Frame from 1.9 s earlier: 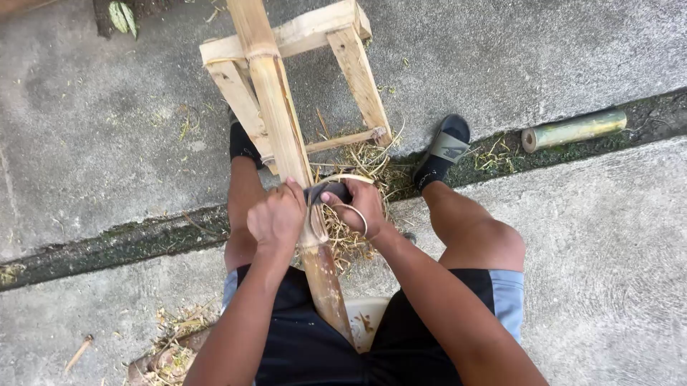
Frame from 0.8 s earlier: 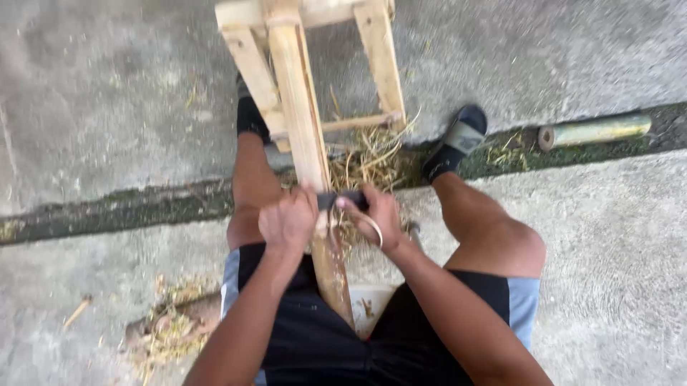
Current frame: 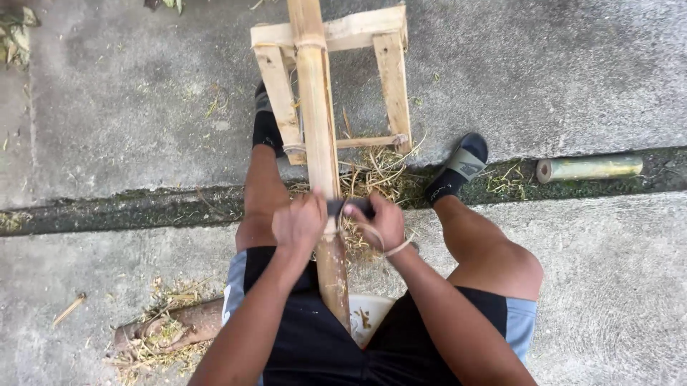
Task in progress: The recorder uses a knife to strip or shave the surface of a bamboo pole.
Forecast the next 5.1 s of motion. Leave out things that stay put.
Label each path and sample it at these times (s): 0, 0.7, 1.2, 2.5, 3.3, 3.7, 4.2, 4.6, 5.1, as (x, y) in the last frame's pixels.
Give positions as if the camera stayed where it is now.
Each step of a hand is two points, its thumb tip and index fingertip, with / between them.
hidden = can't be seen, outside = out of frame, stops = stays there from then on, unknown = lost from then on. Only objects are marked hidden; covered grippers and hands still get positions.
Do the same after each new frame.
curved knife with wooden handle: (335, 207) (402, 209) (412, 199) (318, 27) (320, 34) (319, 36) (321, 55) (318, 96) (316, 166)
left hand: (318, 190)/(313, 207) (353, 226)/(322, 200) (363, 229)/(350, 198) (305, 6)/(301, 51) (302, 9)/(301, 48) (303, 10)/(302, 51) (302, 30)/(305, 70) (300, 76)/(302, 116) (298, 149)/(301, 179)
right hand: (344, 209)/(367, 215) (409, 199)/(400, 213) (417, 180)/(411, 197) (318, 32)/(361, 45) (322, 38)/(363, 50) (322, 38)/(364, 50) (320, 51)/(358, 57) (324, 100)/(363, 106) (321, 170)/(359, 172)

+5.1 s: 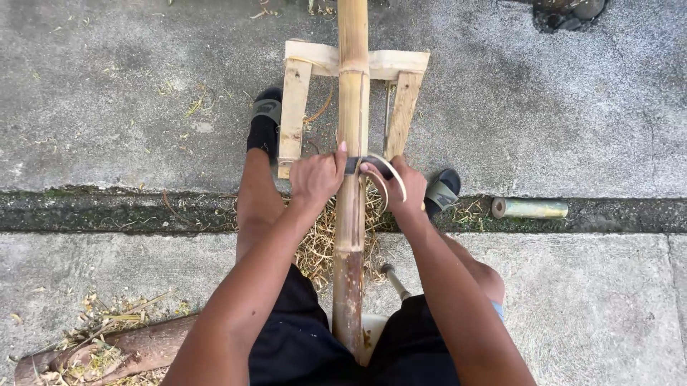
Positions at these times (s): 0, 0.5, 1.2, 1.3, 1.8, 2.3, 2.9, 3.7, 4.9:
curved knife with wooden handle: (353, 165) (350, 233) (351, 229) (350, 217) (360, 176) (375, 53) (374, 59) (359, 140) (350, 232)
left hand: (343, 146)/(332, 176) (339, 216)/(330, 243) (340, 215)/(329, 245) (339, 199)/(330, 228) (351, 156)/(337, 187) (370, 27)/(349, 58) (365, 34)/(346, 63) (351, 121)/(336, 150) (338, 213)/(326, 239)
right hand: (360, 169)/(389, 177) (358, 236)/(389, 243) (358, 226)/(386, 232) (358, 226)/(387, 235) (370, 179)/(393, 191) (382, 54)/(400, 81) (380, 59)/(402, 84) (367, 142)/(392, 157) (359, 233)/(387, 242)

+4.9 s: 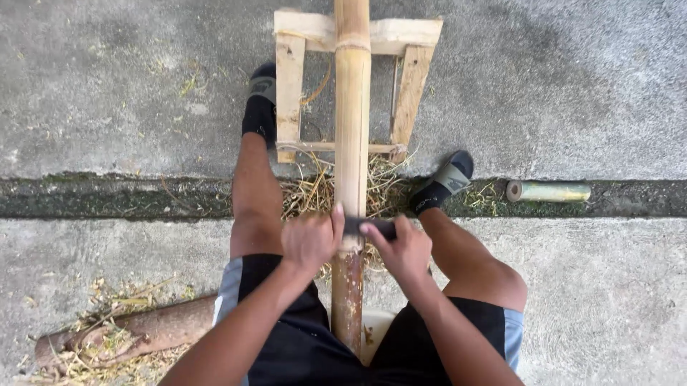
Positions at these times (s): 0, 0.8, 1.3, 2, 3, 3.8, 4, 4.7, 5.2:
curved knife with wooden handle: (352, 226) (350, 243) (371, 49) (367, 79) (355, 217) (362, 222) (360, 199) (356, 170) (355, 181)
left hand: (338, 208)/(327, 235) (338, 223)/(327, 252) (366, 20)/(344, 52) (358, 54)/(341, 87) (343, 200)/(330, 226) (350, 200)/(335, 225) (350, 177)/(335, 202) (346, 149)/(330, 178) (343, 160)/(330, 185)
right hand: (362, 227)/(393, 237) (361, 245)/(391, 247) (380, 50)/(401, 76) (377, 80)/(397, 102) (364, 220)/(390, 230) (368, 219)/(385, 228) (367, 201)/(388, 214) (364, 174)/(388, 188) (364, 184)/(392, 195)

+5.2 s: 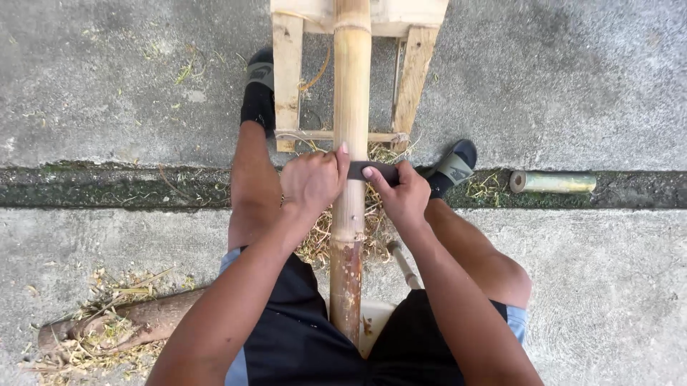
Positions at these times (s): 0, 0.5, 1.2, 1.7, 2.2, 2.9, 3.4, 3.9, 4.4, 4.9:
curved knife with wooden handle: (356, 170) (358, 187) (354, 226) (359, 207) (363, 202) (361, 218) (367, 204) (365, 226) (365, 221) (364, 216)
left hand: (344, 150)/(331, 175) (345, 169)/(334, 195) (345, 200)/(332, 221) (349, 188)/(336, 217) (352, 185)/(335, 213) (351, 194)/(335, 221) (357, 189)/(342, 216) (358, 211)/(340, 229) (355, 207)/(340, 232) (355, 204)/(339, 225)
right hand: (366, 174)/(395, 185) (369, 187)/(393, 195) (366, 226)/(390, 232) (368, 208)/(391, 219) (371, 202)/(384, 207) (369, 215)/(386, 221) (375, 204)/(393, 212) (371, 225)/(385, 230) (367, 223)/(382, 228) (369, 215)/(382, 219)

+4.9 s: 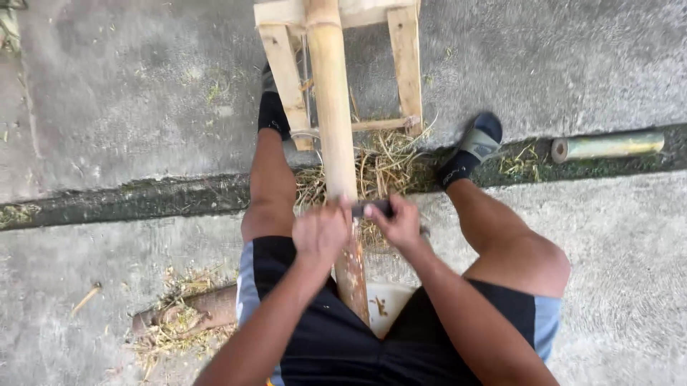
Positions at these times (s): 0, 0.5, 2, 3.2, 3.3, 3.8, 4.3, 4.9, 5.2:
curved knife with wooden handle: (359, 210) (351, 224) (452, 190) (411, 173) (412, 171) (427, 171) stops
long bamboo pole: (336, 131) (336, 131) (324, 137) (308, 107) (309, 106) (306, 111) (311, 108) stops
left hand: (343, 199)/(334, 221) (338, 212)/(327, 236) (351, 192)/(330, 186) (342, 205)/(314, 197) (344, 205)/(313, 203) (341, 208)/(311, 205) (340, 210)/(308, 205) (345, 209)/(317, 207) (352, 211)/(326, 205)
right hand: (365, 209)/(381, 212) (358, 226)/(380, 228) (468, 175)/(453, 189) (423, 166)/(406, 180) (421, 165)/(406, 180) (419, 165)/(418, 168) (436, 172)/(423, 177) (421, 173)/(411, 177) (427, 173)/(417, 177)

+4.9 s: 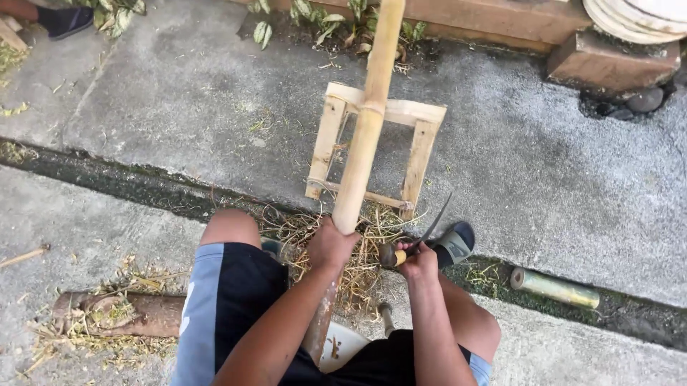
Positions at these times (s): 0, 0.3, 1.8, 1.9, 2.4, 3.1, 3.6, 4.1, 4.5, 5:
curved knife with wooden handle: (423, 239) (426, 244) (479, 265) (483, 258) (460, 238) (463, 240) (465, 239) (465, 243) (467, 245) (456, 231)
long bamboo pole: (362, 150) (366, 151) (403, 138) (403, 142) (415, 138) (422, 142) (422, 142) (421, 145) (417, 149) (408, 147)
left hand: (359, 236)/(336, 229) (366, 238)/(345, 228) (394, 247)/(366, 236) (394, 252)/(369, 247) (399, 269)/(382, 262) (408, 270)/(387, 272) (408, 270)/(391, 270) (408, 272)/(386, 268) (395, 269)/(403, 273) (401, 264)/(396, 266)
right hand: (423, 243)/(414, 242) (427, 246)/(419, 245) (489, 262)/(480, 264) (492, 251)/(483, 255) (468, 234)/(461, 239) (470, 236)/(462, 240) (471, 235)/(465, 239) (472, 236)/(465, 241) (476, 238)/(467, 243) (464, 225)/(456, 229)

